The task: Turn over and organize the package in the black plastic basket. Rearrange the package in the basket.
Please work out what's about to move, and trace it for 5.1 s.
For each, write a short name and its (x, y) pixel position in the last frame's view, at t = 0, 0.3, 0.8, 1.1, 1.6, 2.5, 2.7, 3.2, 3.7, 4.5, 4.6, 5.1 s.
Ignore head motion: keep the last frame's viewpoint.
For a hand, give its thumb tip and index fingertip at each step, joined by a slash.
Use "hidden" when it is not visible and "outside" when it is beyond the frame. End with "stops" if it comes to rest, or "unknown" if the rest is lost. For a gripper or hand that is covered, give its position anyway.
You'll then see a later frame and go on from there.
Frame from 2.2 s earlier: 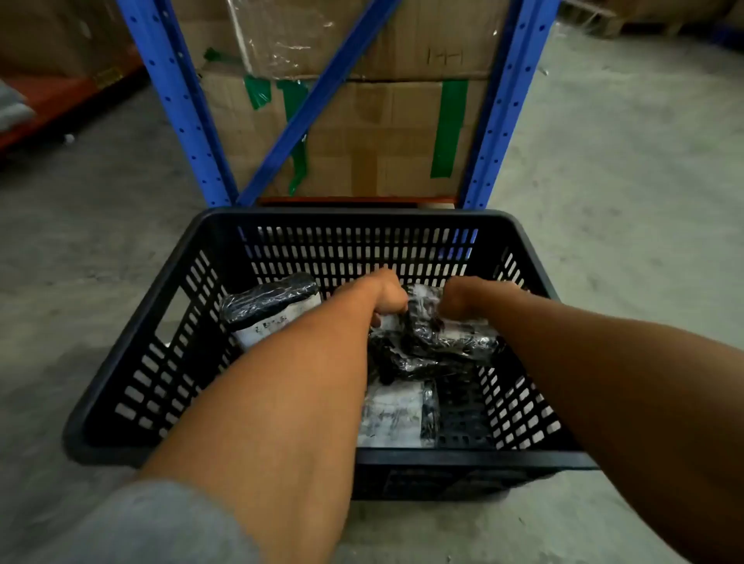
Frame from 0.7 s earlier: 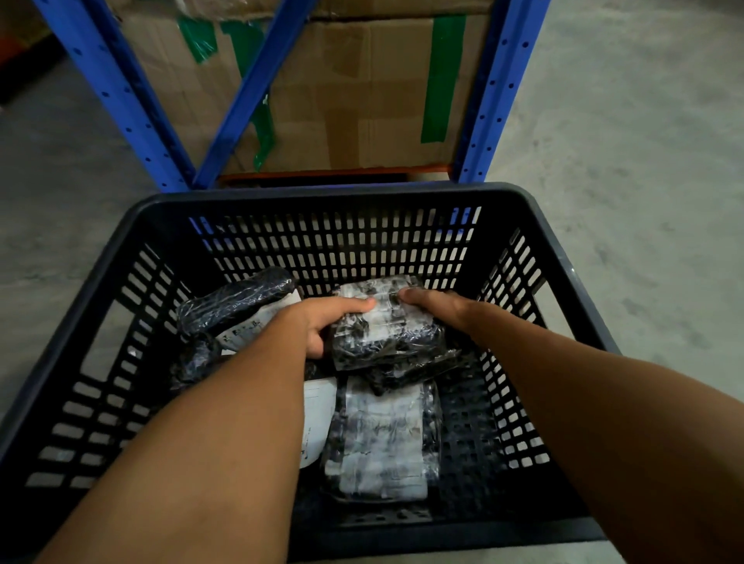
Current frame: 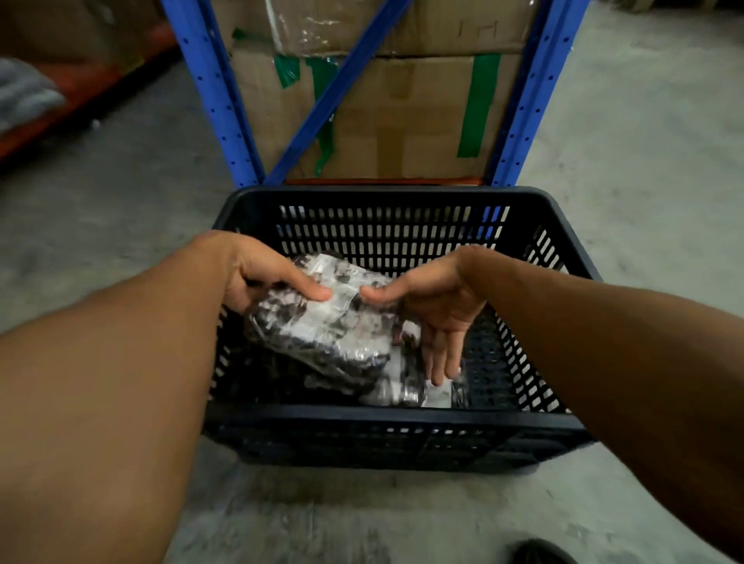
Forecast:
black wrapped package with white label: (325, 320) (340, 272) (457, 259) (431, 286) (438, 296) (462, 305) (460, 297) (459, 306) (443, 295) (460, 319) (455, 323) (447, 390)
black wrapped package with white label: (442, 393) (442, 393) (442, 393) (442, 393) (442, 393) (442, 393) (442, 393) (440, 382) (426, 383) (426, 383) (426, 383) (441, 382)
black wrapped package with white label: (393, 374) (393, 374) (393, 374) (393, 374) (393, 374) (388, 380) (382, 376) (413, 421) stops
left hand: (324, 308)/(324, 313) (335, 267)/(331, 269) (405, 258)/(409, 239) (415, 275)/(407, 278) (417, 315)/(424, 308) (446, 344)/(407, 332) (448, 323)/(416, 337) (451, 342)/(431, 358) (428, 312)/(420, 310) (443, 337)/(422, 328) (427, 354)/(397, 338) (443, 350)/(412, 360)
right hand: (361, 298)/(388, 349) (365, 248)/(383, 290) (466, 279)/(481, 246) (468, 258)/(463, 271) (450, 307)/(453, 307) (471, 275)/(470, 292) (471, 269)/(470, 285) (468, 297)/(463, 303) (465, 288)/(454, 292) (469, 316)/(478, 320) (469, 315)/(482, 319) (449, 351)/(489, 380)

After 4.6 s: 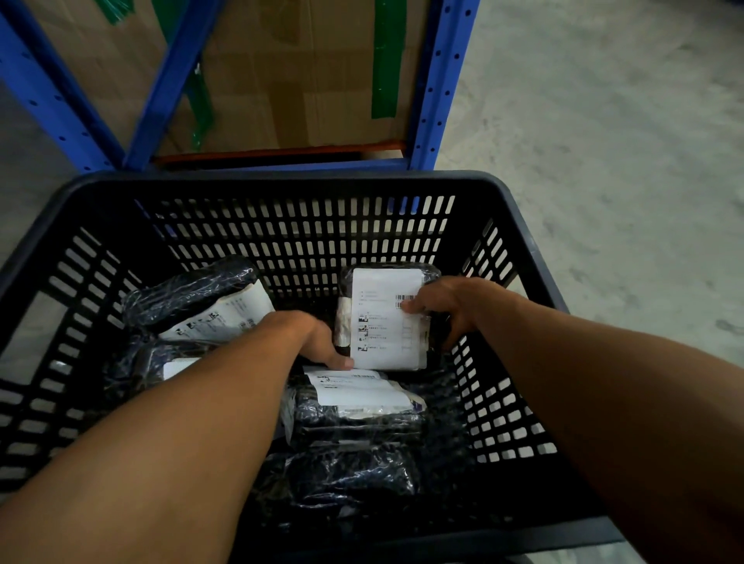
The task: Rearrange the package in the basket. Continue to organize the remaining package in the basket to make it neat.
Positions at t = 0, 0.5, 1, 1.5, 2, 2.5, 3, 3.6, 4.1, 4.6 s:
black wrapped package with white label: (387, 317) (384, 399) stops
black wrapped package with white label: (358, 406) (375, 398) (318, 326) (376, 305) (378, 319) (384, 345) (388, 337) (386, 341) (370, 376) (370, 376)
black wrapped package with white label: (286, 416) (286, 416) (286, 416) (286, 416) (286, 416) (286, 416) (286, 416) (286, 416) (286, 416) (146, 443)
left hand: (358, 361)/(325, 342) (373, 362)/(340, 376) (302, 279)/(306, 269) (365, 300)/(357, 288) (372, 315)/(367, 314) (372, 327)/(371, 342) (372, 327)/(369, 333) (364, 315)/(330, 304) (192, 342)/(134, 356) (214, 372)/(202, 358)
right hand: (401, 309)/(416, 308) (381, 360)/(429, 379) (369, 310)/(360, 309) (398, 294)/(397, 289) (395, 319)/(402, 318) (385, 312)/(409, 331) (393, 328)/(411, 329) (395, 324)/(418, 310) (253, 391)/(264, 329) (246, 393)/(262, 325)

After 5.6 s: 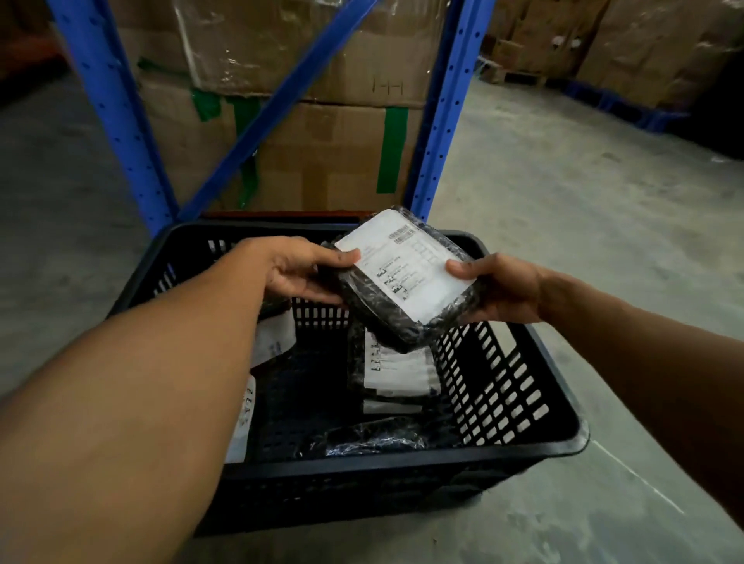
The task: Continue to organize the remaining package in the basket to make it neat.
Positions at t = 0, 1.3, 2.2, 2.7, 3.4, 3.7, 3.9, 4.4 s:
black wrapped package with white label: (403, 274) (413, 331) (405, 328) stops
black wrapped package with white label: (274, 331) (274, 331) (263, 319) (260, 300) (310, 233) (307, 240) (300, 245) (276, 300)
left hand: (362, 260)/(353, 272) (396, 333)/(377, 328) (255, 342)/(237, 304) (258, 309)/(235, 288) (281, 243)/(279, 237) (281, 250)/(276, 245) (275, 260)/(271, 248) (244, 330)/(233, 295)
right hand: (448, 275)/(434, 283) (422, 329)/(437, 327) (280, 330)/(282, 290) (266, 283)/(297, 266) (335, 254)/(341, 210) (332, 260)/(338, 221) (326, 266)/(334, 228) (296, 323)/(313, 270)

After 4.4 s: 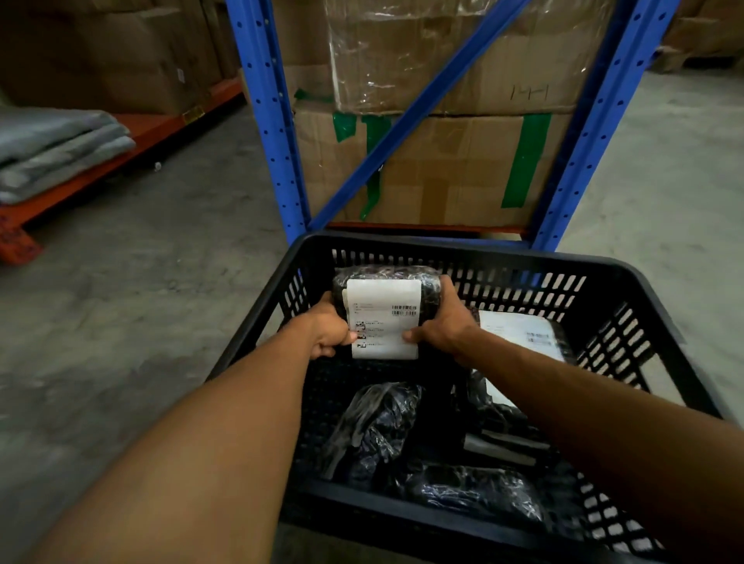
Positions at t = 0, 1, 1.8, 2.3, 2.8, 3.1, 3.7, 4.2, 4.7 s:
black wrapped package with white label: (385, 314) (379, 348) (403, 364) (400, 397) (391, 419) stops
black wrapped package with white label: (372, 430) (372, 430) (334, 399) (331, 392) (407, 295) (443, 297) (464, 339) (398, 328) (377, 364)
left hand: (353, 338)/(347, 302) (373, 371)/(342, 369) (356, 344)/(382, 368) (341, 329)/(374, 344) (375, 244)/(379, 248) (418, 272)/(415, 279) (422, 312)/(424, 310) (371, 332)/(370, 341) (359, 375)/(350, 372)
right hand: (402, 340)/(424, 287) (391, 367)/(402, 358) (390, 373)/(395, 374) (400, 370)/(412, 369) (428, 301)/(414, 302) (447, 317)/(444, 301) (441, 251)/(466, 206) (425, 296)/(436, 300) (397, 339)/(411, 340)

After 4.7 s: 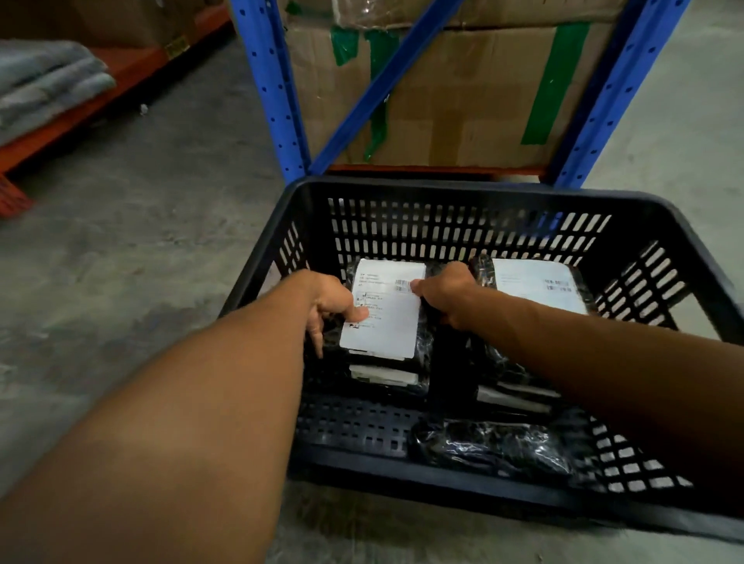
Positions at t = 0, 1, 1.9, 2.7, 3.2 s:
black wrapped package with white label: (491, 449) (491, 449) (453, 289) (396, 295) (387, 286)
black wrapped package with white label: (385, 312) (386, 360) stops
left hand: (365, 325)/(356, 322) (372, 380)/(379, 378) (426, 219)/(409, 254) (366, 241)/(384, 244) (375, 282)/(375, 285)
right hand: (405, 288)/(419, 289) (542, 407)/(521, 410) (461, 232)/(459, 281) (458, 284)/(431, 302) (410, 273)/(419, 286)

